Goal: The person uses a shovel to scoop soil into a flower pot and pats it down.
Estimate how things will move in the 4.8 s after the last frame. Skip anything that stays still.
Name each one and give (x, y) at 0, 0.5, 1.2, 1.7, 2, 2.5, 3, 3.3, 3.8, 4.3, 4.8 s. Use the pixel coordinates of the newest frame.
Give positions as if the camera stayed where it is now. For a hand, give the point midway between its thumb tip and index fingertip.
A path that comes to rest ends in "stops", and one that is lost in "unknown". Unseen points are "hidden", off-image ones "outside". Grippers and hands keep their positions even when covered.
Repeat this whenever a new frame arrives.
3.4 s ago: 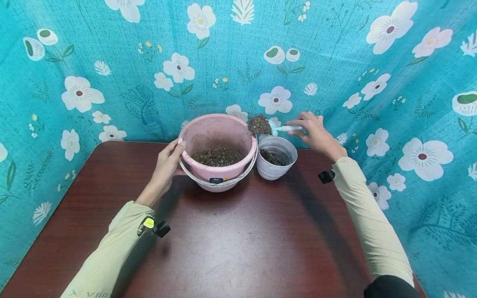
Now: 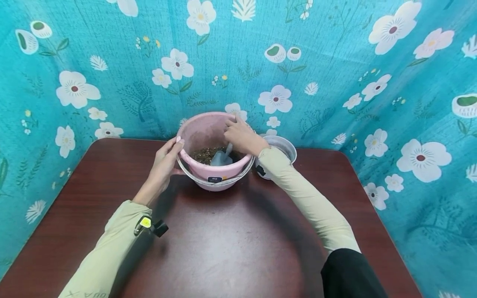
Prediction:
small light blue shovel: (226, 155) (225, 158) (219, 150) (217, 149) (219, 144) (226, 138) (235, 133) (244, 128) (266, 126) (288, 129) (294, 139)
right hand: (233, 142) (230, 153) (223, 149) (223, 147) (227, 142) (236, 136) (247, 131) (258, 127) (281, 127) (303, 130) (309, 138)

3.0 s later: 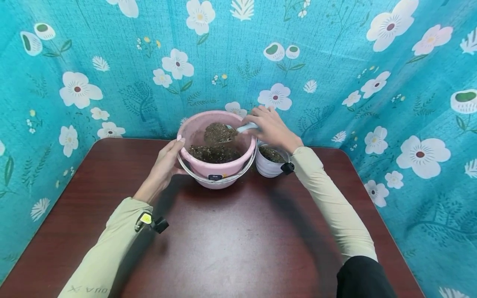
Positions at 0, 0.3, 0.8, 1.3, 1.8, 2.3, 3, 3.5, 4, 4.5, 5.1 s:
small light blue shovel: (235, 131) (244, 126) (266, 124) (288, 127) (294, 137) (293, 134) (282, 119) (236, 122) (222, 137) (221, 143) (218, 149)
right hand: (247, 129) (258, 125) (281, 124) (302, 127) (309, 135) (309, 127) (302, 117) (252, 119) (233, 129) (231, 133) (228, 142)

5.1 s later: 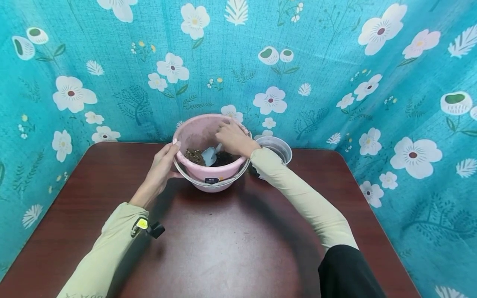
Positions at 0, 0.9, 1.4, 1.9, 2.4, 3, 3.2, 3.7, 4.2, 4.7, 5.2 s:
small light blue shovel: (214, 152) (209, 156) (208, 152) (209, 150) (212, 144) (229, 131) (237, 129) (253, 130) (284, 128) (291, 132) (295, 126)
right hand: (224, 145) (220, 154) (220, 147) (221, 148) (226, 141) (245, 131) (253, 130) (270, 131) (301, 131) (309, 128) (313, 119)

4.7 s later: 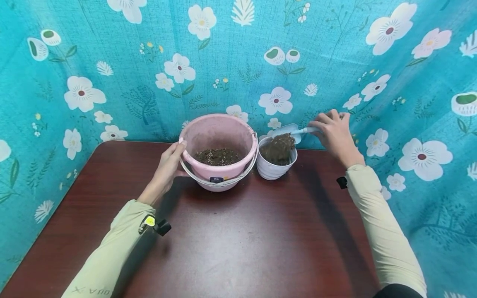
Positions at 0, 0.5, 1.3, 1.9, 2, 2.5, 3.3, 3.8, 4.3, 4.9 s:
small light blue shovel: (296, 132) (300, 126) (274, 113) (231, 143) (231, 145) (220, 152) (215, 148) (223, 141) (237, 133) (275, 126)
right hand: (315, 128) (319, 119) (292, 114) (241, 137) (238, 139) (229, 147) (228, 145) (238, 138) (254, 132) (293, 127)

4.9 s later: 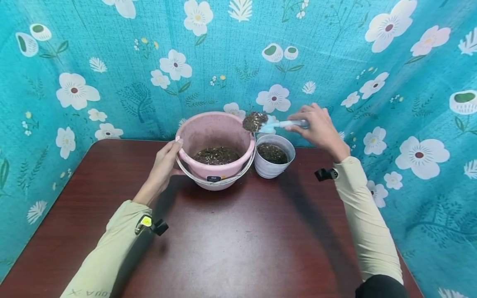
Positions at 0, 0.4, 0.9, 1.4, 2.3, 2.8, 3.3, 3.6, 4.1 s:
small light blue shovel: (273, 124) (289, 127) (293, 136) (299, 128) (295, 152) (295, 149) (294, 137) (276, 122) (238, 130)
right hand: (291, 125) (309, 128) (311, 133) (316, 127) (309, 154) (309, 151) (308, 138) (294, 122) (255, 126)

